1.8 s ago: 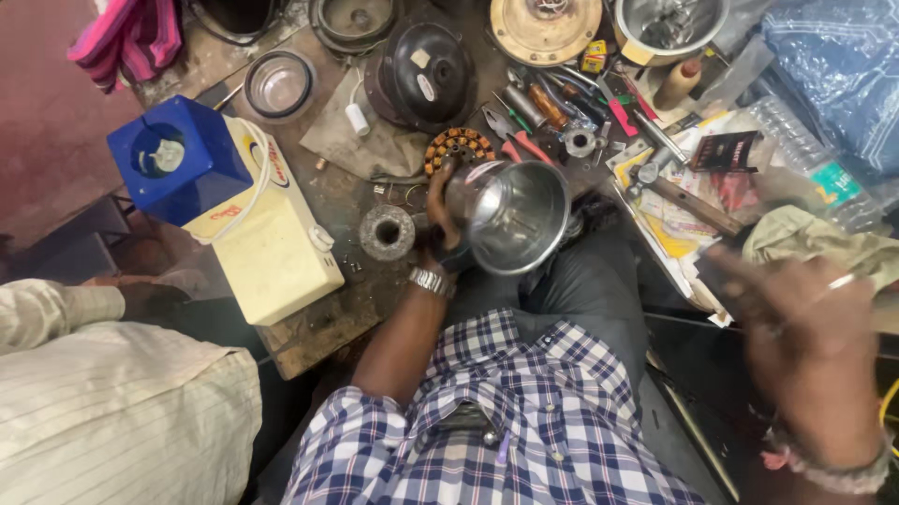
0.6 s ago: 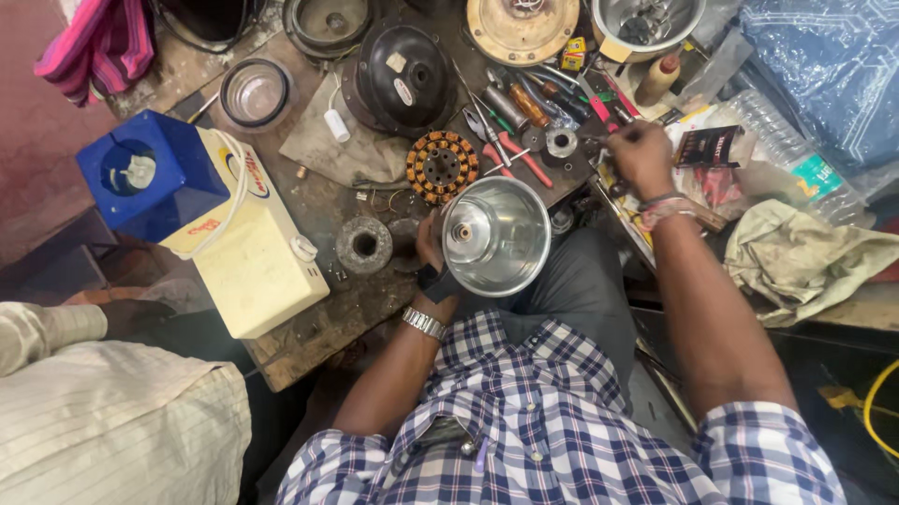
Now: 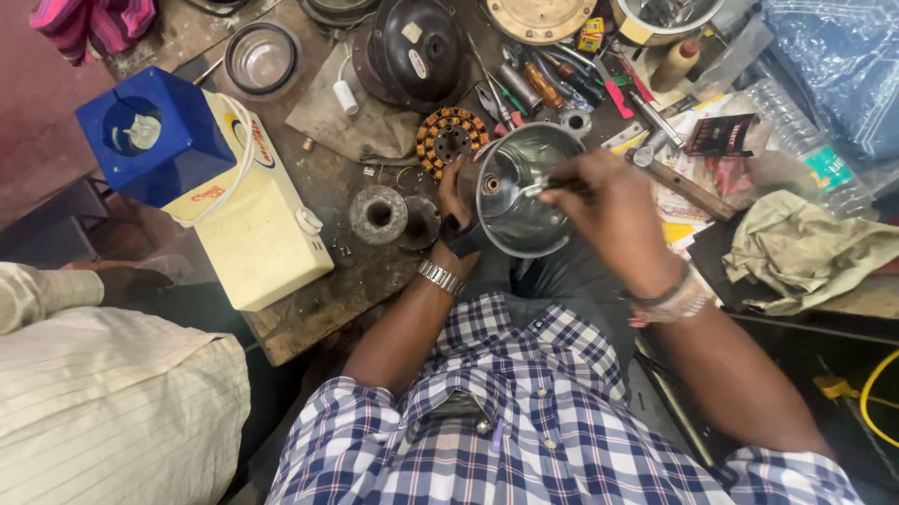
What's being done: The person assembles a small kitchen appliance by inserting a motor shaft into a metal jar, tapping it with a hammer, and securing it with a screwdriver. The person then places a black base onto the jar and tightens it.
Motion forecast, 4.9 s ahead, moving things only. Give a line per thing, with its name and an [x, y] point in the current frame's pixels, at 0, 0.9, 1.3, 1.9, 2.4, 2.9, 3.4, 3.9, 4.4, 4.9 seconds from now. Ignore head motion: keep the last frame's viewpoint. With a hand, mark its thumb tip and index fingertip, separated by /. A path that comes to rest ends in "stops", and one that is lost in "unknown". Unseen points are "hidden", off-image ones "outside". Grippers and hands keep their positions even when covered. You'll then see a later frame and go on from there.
steel mixer jar with black base: [525, 191] [532, 205] [528, 205] [558, 232] [555, 230] [557, 236] [564, 241] [536, 225] [500, 216] [498, 211]
small metal blade shaft: [535, 187] hidden hidden hidden hidden hidden hidden [633, 177] [572, 149] [596, 120]
left hand: [455, 158]/[487, 153] [462, 172]/[489, 158] [465, 162]/[492, 164] [498, 181]/[505, 156] [495, 183]/[505, 162] [504, 180]/[504, 149] [513, 184]/[503, 149] [493, 171]/[465, 144] [516, 211]/[501, 179] [518, 213]/[493, 171]
right hand: [550, 196]/[563, 174] [530, 205]/[527, 190] [507, 229]/[508, 197] [506, 243]/[501, 213] [513, 228]/[508, 207] [521, 229]/[514, 215] [531, 224]/[522, 219] [649, 183]/[642, 180] [588, 152]/[581, 139] [613, 124]/[615, 117]

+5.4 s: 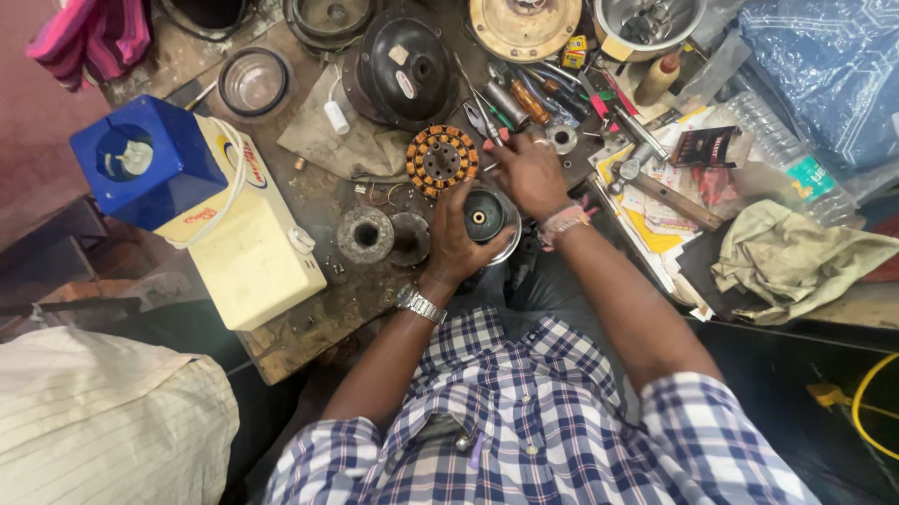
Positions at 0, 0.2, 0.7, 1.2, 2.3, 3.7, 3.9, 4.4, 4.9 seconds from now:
steel mixer jar with black base: [489, 224] [488, 222] [515, 205] [515, 181] [543, 213] [532, 244] [528, 220] [508, 189] [514, 200]
long T-handle metal tool: [485, 118] [486, 117] [644, 136] [512, 234] [572, 281] [547, 338] [542, 302] [552, 232] [563, 248]
left hand: [512, 229]/[472, 180] [514, 232]/[468, 182] [450, 173]/[411, 146] [450, 171]/[458, 126] [477, 160]/[499, 121] [465, 205]/[504, 120] [458, 176]/[486, 114] [437, 141]/[469, 134] [453, 146]/[478, 147]
right hand: [505, 175]/[505, 155] [495, 160]/[495, 150] [689, 228]/[702, 198] [584, 260]/[591, 240] [552, 269]/[544, 264] [577, 253]/[551, 258] [562, 261]/[540, 250] [578, 236]/[575, 227] [570, 263]/[576, 240]

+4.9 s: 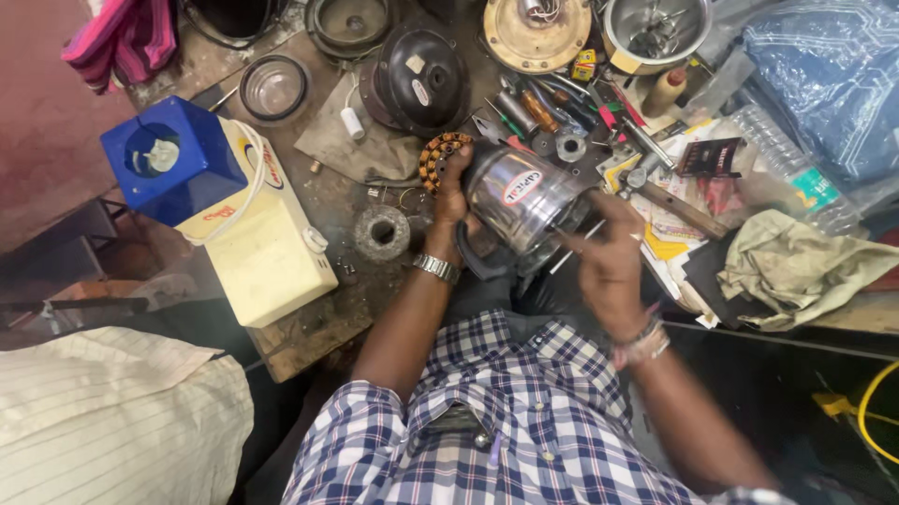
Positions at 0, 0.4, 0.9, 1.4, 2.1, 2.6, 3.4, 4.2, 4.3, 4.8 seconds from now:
steel mixer jar with black base: [523, 201] [532, 204] [541, 217] [493, 256] [484, 244] [493, 223] [536, 203] stops
long T-handle metal tool: [573, 241] [566, 240] [571, 259] hidden hidden hidden hidden hidden hidden hidden
small metal blade shaft: hidden hidden hidden hidden [650, 132] [622, 123] [508, 204] [513, 190] [511, 206] [512, 202]
left hand: [464, 148]/[488, 149] [476, 147]/[499, 149] [488, 151]/[507, 155] [474, 220]/[498, 219] [479, 206]/[507, 207] [475, 192]/[503, 193] [474, 185]/[504, 174] [475, 183]/[504, 182] [480, 182]/[494, 176] [479, 180]/[506, 175]
right hand: [577, 263]/[583, 239] [566, 252]/[566, 217] [583, 289]/[564, 254] [606, 201]/[591, 175] [652, 137]/[656, 131] [619, 111]/[636, 95] [537, 207]/[512, 181] [538, 219]/[538, 211] [536, 212]/[537, 203] [543, 208]/[543, 202]

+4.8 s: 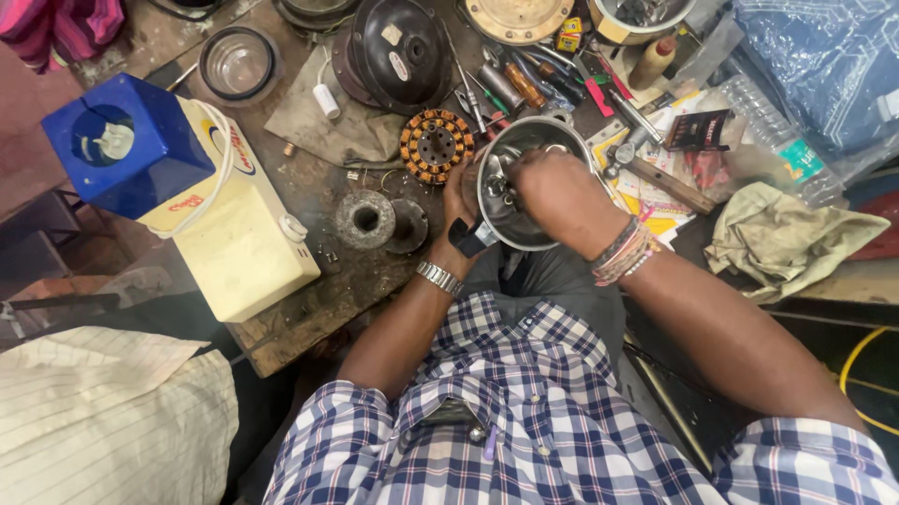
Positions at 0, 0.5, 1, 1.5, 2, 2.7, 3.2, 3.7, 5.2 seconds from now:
steel mixer jar with black base: [528, 184] [530, 190] [552, 191] [486, 148] [550, 217] [493, 239] [503, 218] [517, 233] [498, 212]
small metal blade shaft: [500, 182] [502, 192] [509, 194] [515, 195] [520, 197] hidden hidden hidden [508, 148]
left hand: [465, 160]/[493, 154] [461, 154]/[489, 149] [522, 152]/[506, 115] [426, 125]/[443, 119] [494, 173]/[501, 163] [533, 237]/[534, 219] [528, 206]/[535, 193] [541, 222]/[555, 210] [507, 168]/[494, 137]
right hand: [533, 188]/[532, 181] [541, 194]/[527, 178] [539, 175]/[529, 154] [575, 146]/[572, 138] [579, 177]/[560, 172] [568, 214]/[558, 187] [566, 196]/[585, 146] [594, 199]/[592, 178] [582, 136]/[584, 126]

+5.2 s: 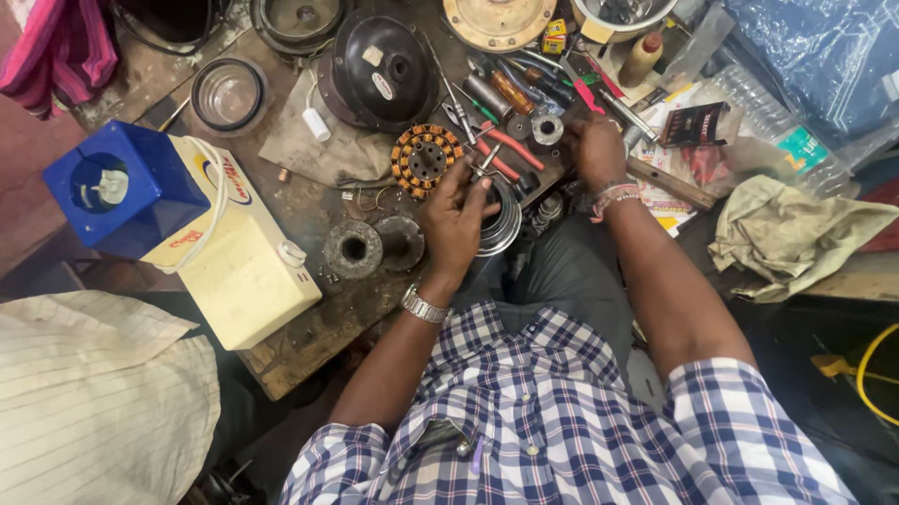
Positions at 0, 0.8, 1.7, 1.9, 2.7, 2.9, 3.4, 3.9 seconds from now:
small metal blade shaft: [485, 163] [480, 166] [485, 167] [482, 168] [484, 179] [486, 186] [488, 177] [469, 166]
left hand: [485, 183]/[470, 153] [480, 182]/[471, 151] [479, 187]/[473, 157] [475, 189]/[471, 158] [475, 194]/[477, 166] [486, 199]/[488, 168] [480, 197]/[482, 166] [460, 191]/[456, 154]
right hand: [566, 141]/[568, 130] [584, 137]/[585, 127] [562, 141]/[559, 130] [565, 124]/[569, 112] [504, 172]/[499, 158] [505, 189]/[495, 171] [523, 165]/[529, 139] [616, 74]/[648, 46]

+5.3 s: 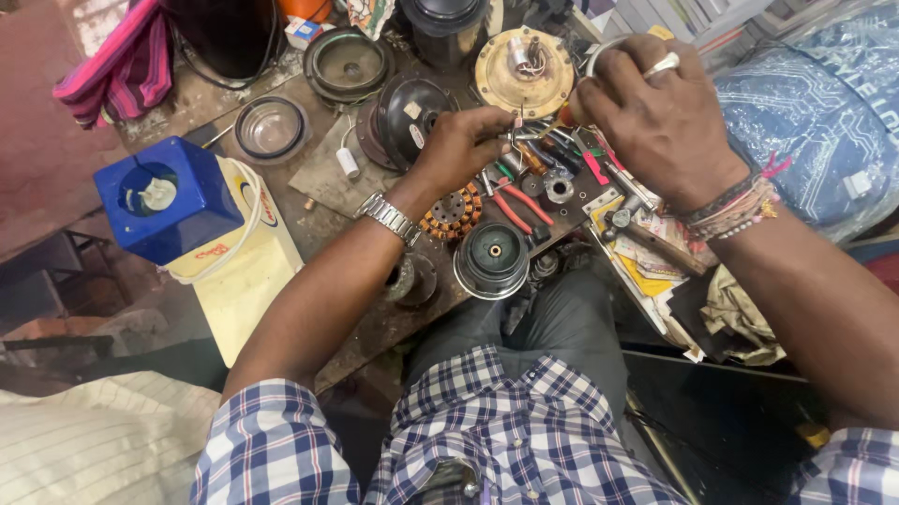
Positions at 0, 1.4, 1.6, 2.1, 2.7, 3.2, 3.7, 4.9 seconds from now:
steel mixer jar with black base: [492, 260] [492, 260] [492, 260] [510, 269] [608, 217] [574, 182] hidden hidden
small metal blade shaft: [520, 133] [511, 126] [513, 131] [528, 128] [624, 220] hidden hidden hidden
small oil bottle with red cap: [580, 108] [605, 156] [606, 165] stops
left hand: [504, 148]/[513, 123] [499, 139]/[504, 112] [502, 143]/[505, 115] [519, 141]/[529, 113] [600, 226]/[618, 215] [574, 178]/[596, 165] unknown
right hand: [566, 112]/[588, 93] [597, 170]/[621, 144] [594, 184]/[636, 151] [528, 266]/[556, 223] [657, 209]/[631, 195] [659, 197]/[648, 158] [628, 219]/[645, 152] [610, 238]/[610, 214]

